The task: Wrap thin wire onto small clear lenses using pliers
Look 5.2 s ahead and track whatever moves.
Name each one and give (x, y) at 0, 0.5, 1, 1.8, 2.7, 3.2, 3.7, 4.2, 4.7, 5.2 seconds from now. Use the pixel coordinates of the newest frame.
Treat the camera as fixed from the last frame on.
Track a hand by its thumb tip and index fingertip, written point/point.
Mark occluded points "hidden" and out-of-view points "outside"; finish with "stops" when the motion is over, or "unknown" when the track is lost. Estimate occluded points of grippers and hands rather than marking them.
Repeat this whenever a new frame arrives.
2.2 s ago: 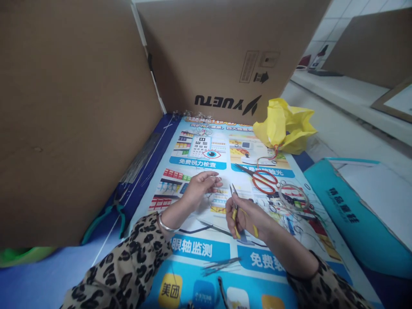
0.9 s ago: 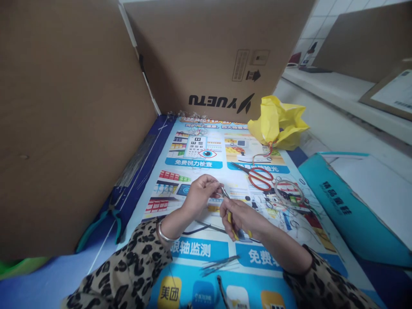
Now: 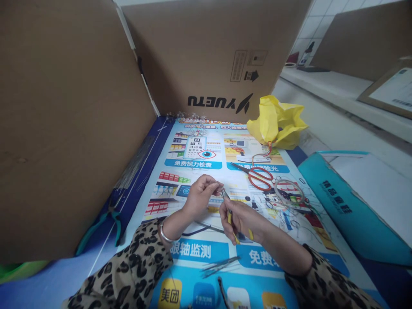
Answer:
right hand: (227, 197)/(223, 215) (227, 197)/(223, 216) (228, 196)/(222, 216) (227, 196)/(222, 216) (227, 197)/(223, 215) (222, 201)/(224, 216) (223, 204)/(230, 210) (225, 200)/(229, 213) (228, 197)/(227, 214) (224, 203)/(224, 219)

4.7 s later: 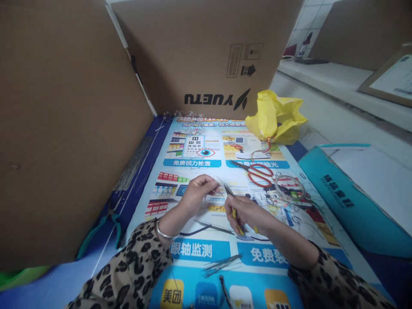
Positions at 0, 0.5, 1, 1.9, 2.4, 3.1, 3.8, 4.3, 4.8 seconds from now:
right hand: (227, 195)/(227, 212) (224, 202)/(224, 218) (224, 200)/(225, 217) (223, 201)/(224, 217) (223, 201)/(225, 218) (222, 203)/(228, 219) (223, 200)/(229, 222) (222, 201)/(229, 221) (221, 205)/(231, 224)

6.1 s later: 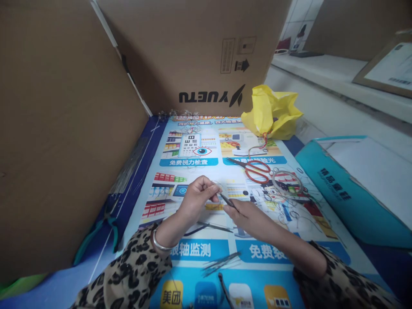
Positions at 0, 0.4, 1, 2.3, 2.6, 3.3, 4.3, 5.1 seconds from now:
yellow-handled pliers: (229, 203) (234, 201) (238, 184) (226, 190) (226, 189) (226, 203) (235, 181) (230, 192)
small clear lens with thin wire: (220, 191) (218, 187) (220, 186) (211, 185) (211, 185) (211, 187) (216, 186) (212, 191)
left hand: (218, 186)/(215, 191) (216, 185)/(213, 189) (216, 189)/(216, 189) (206, 187)/(205, 187) (205, 186)/(205, 185) (206, 185)/(204, 186) (213, 195)/(213, 194) (202, 199)/(206, 198)
right hand: (225, 206)/(233, 216) (227, 204)/(236, 211) (228, 187)/(229, 190) (224, 186)/(216, 187) (224, 185)/(217, 186) (224, 192)/(219, 195) (222, 183)/(223, 185) (225, 190)/(218, 191)

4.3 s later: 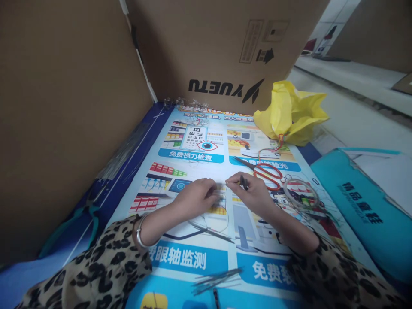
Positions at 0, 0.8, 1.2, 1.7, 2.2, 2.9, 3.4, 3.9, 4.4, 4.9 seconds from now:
yellow-handled pliers: (245, 184) (236, 195) (235, 197) (242, 187) (243, 189) (243, 188) (243, 187) (240, 187) (238, 187) (231, 189)
left hand: (216, 197)/(215, 195) (202, 199)/(207, 198) (204, 195)/(205, 196) (216, 198)/(214, 201) (222, 198)/(216, 201) (224, 198)/(217, 199) (222, 198)/(218, 204) (221, 197)/(217, 201) (212, 180)/(210, 186) (215, 186)/(212, 193)
right hand: (229, 183)/(228, 186) (230, 192)/(223, 192) (231, 194)/(222, 196) (227, 188)/(226, 191) (228, 188)/(225, 190) (229, 188)/(226, 188) (228, 188)/(226, 190) (227, 186)/(224, 188) (227, 185)/(228, 190) (235, 187)/(236, 187)

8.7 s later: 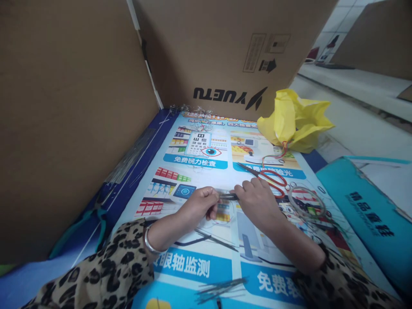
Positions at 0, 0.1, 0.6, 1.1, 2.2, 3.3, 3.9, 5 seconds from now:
right hand: (239, 191)/(240, 195) (239, 192)/(240, 195) (241, 193)/(240, 197) (241, 193)/(241, 196) (235, 192)/(239, 197) (241, 201)/(241, 203) (239, 196)/(239, 198) (234, 193)/(240, 198)

